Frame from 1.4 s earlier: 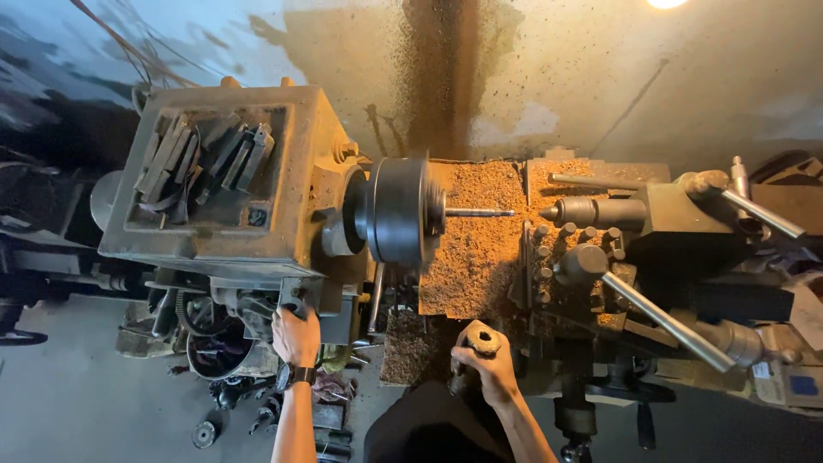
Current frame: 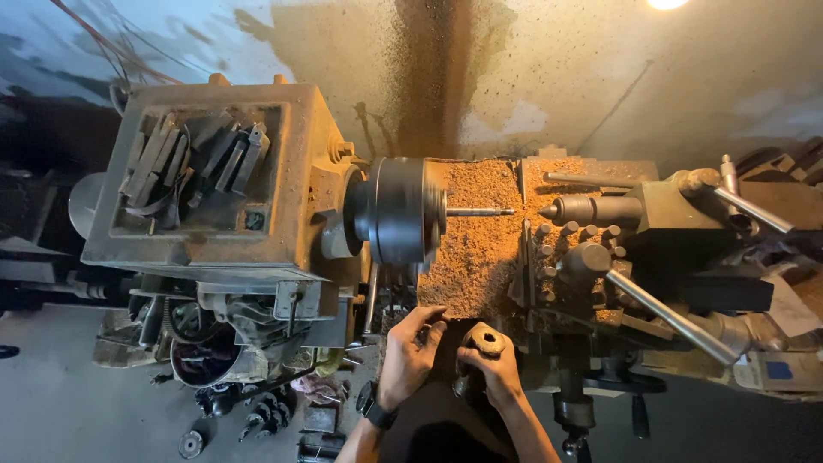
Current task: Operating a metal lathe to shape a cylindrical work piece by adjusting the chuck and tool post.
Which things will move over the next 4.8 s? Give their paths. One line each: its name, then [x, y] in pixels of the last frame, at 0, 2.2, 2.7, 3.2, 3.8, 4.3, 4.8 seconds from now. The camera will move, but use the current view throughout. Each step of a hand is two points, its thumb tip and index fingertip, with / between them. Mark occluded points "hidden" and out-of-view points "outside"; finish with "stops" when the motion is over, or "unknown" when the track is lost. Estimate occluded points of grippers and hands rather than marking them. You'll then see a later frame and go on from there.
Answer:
thick hollow metal cylinder: [480, 352] hidden [407, 168] [382, 142] [431, 261] [457, 347] [465, 355]
round lathe chuck: [404, 211] [397, 216] [435, 223] [433, 224] [418, 230] [386, 225] [386, 225]
left hand: [443, 326]/[443, 308] [436, 231]/[420, 201] [392, 257]/[405, 243] [384, 249]/[409, 231] [390, 271]/[405, 260] [283, 329]/[268, 334] [289, 329]/[275, 319]

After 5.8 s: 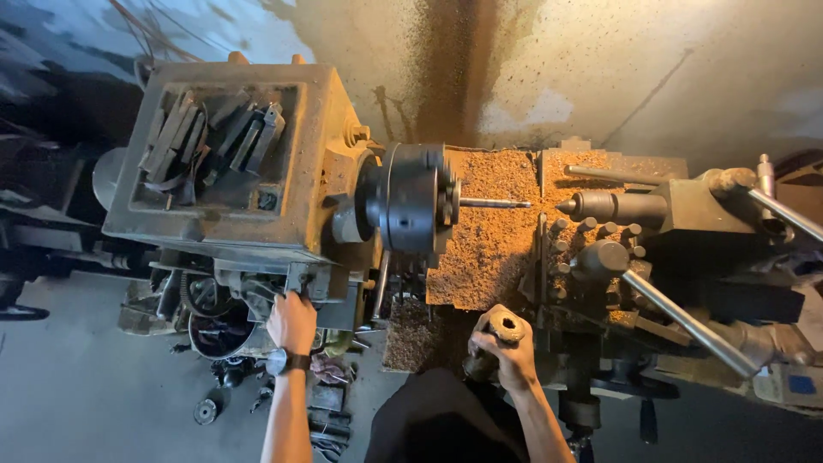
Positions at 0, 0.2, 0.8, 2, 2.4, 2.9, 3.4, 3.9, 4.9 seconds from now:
thick hollow metal cylinder: [496, 337] [496, 341] [497, 344] [502, 341] [503, 338] [501, 339] [501, 337] [501, 340] [675, 375]
left hand: [309, 295]/[298, 303] [307, 292]/[302, 299] [311, 287]/[303, 305] [318, 307]/[297, 291] [334, 306]/[325, 293] [490, 313]/[492, 291] [488, 307]/[490, 289] [490, 310]/[494, 295] [549, 375]/[554, 366]
right hand: [476, 337]/[481, 331] [475, 339]/[478, 333] [478, 343]/[482, 337] [483, 341]/[486, 335] [484, 334]/[487, 331] [493, 325]/[495, 324] [492, 322]/[495, 323] [493, 324]/[496, 325] [659, 396]/[656, 375]

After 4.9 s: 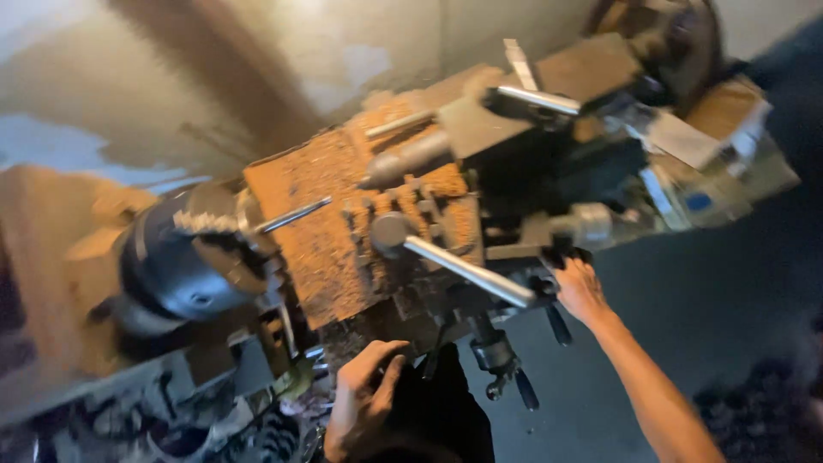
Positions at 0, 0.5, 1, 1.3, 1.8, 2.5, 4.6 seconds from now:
round lathe chuck: [199, 257] [199, 257] [199, 257] [199, 257] [199, 257] [173, 263] [149, 292]
T-handle chuck key: hidden hidden hidden hidden [352, 320] [108, 455] [144, 240]
left hand: [399, 358]/[402, 345] [359, 367]/[358, 358] [311, 361]/[313, 353] [353, 321]/[333, 316] [351, 317]/[359, 323] [127, 455]/[122, 452] [137, 249]/[109, 229]

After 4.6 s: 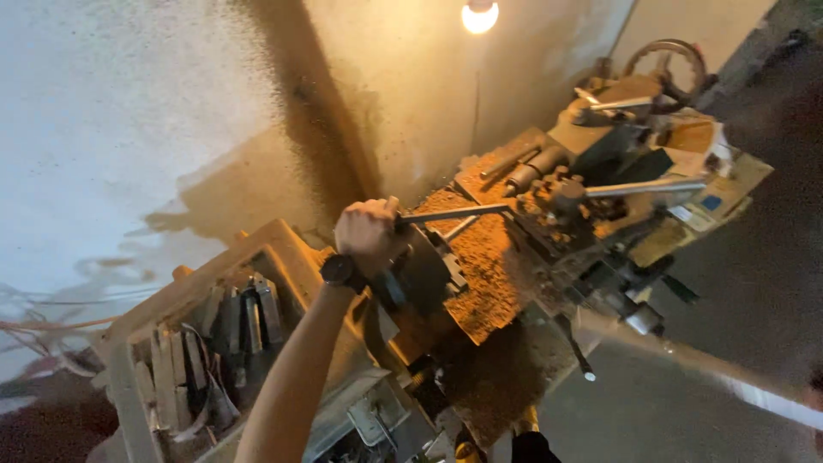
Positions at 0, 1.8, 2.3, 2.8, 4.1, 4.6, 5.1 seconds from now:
T-handle chuck key: [418, 219] [402, 255] [444, 432] outside hidden hidden hidden
long steel extension pipe: [707, 370] [615, 304] [522, 439] hidden hidden hidden hidden
small lathe switch lever: [382, 426] [382, 426] [382, 426] [382, 426] [394, 448] [385, 446] [393, 442]
left hand: [410, 230]/[393, 217] [395, 254]/[376, 244] [459, 453]/[443, 441] outside outside [366, 454]/outside [369, 450]/outside
right hand: [767, 427]/[779, 423] [683, 388]/[704, 390] outside/[590, 462] [440, 418]/[445, 413] [522, 378]/[513, 381] [526, 376]/[518, 380] [526, 383]/[517, 385]

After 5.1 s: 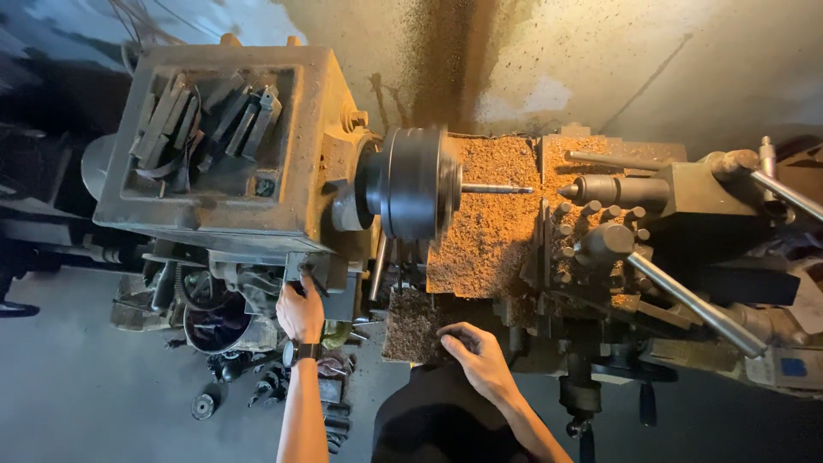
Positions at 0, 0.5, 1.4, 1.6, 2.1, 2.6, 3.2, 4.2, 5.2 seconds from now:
small lathe switch lever: [305, 279] [303, 280] [306, 280] [307, 278] [313, 279] [324, 278] [325, 276] [324, 277] [313, 273]
left hand: [305, 273]/[300, 292] [307, 272]/[303, 286] [310, 276]/[304, 287] [311, 274]/[304, 287] [314, 277]/[298, 284] [317, 285]/[292, 287] [315, 287]/[294, 289] [318, 287]/[296, 290] [293, 303]/[293, 280]
right hand: [444, 340]/[439, 335] [444, 341]/[438, 337] [445, 340]/[439, 336] [446, 339]/[439, 336] [452, 338]/[446, 335] [474, 325]/[465, 324] [478, 316]/[468, 317] [476, 315]/[468, 314] [470, 316]/[461, 317]

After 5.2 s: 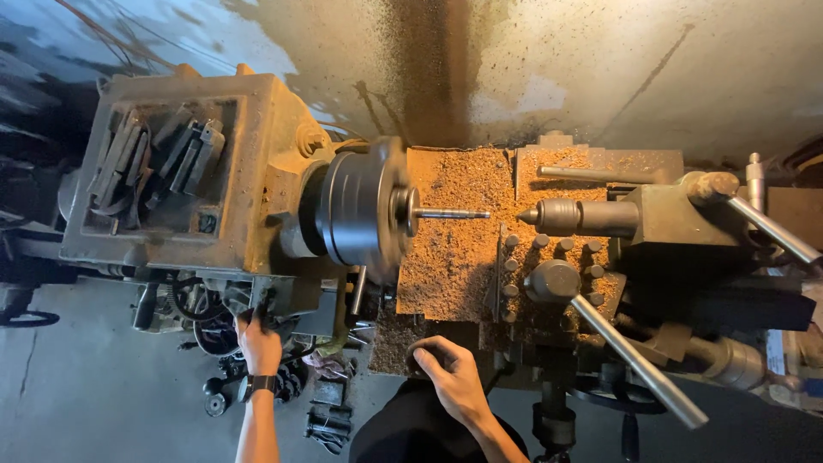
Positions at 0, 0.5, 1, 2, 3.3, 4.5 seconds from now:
thick hollow metal cylinder: hidden hidden hidden [571, 430] [638, 376] [484, 175]
left hand: [263, 327]/[262, 304] [262, 325]/[261, 304] [264, 326]/[262, 306] [285, 332]/[275, 324] [475, 259]/[483, 253] [468, 227]/[472, 221]
right hand: [417, 353]/[410, 352] [418, 352]/[411, 351] [418, 353]/[411, 351] [558, 427]/[564, 418] [555, 355]/[574, 271] [487, 199]/[481, 157]

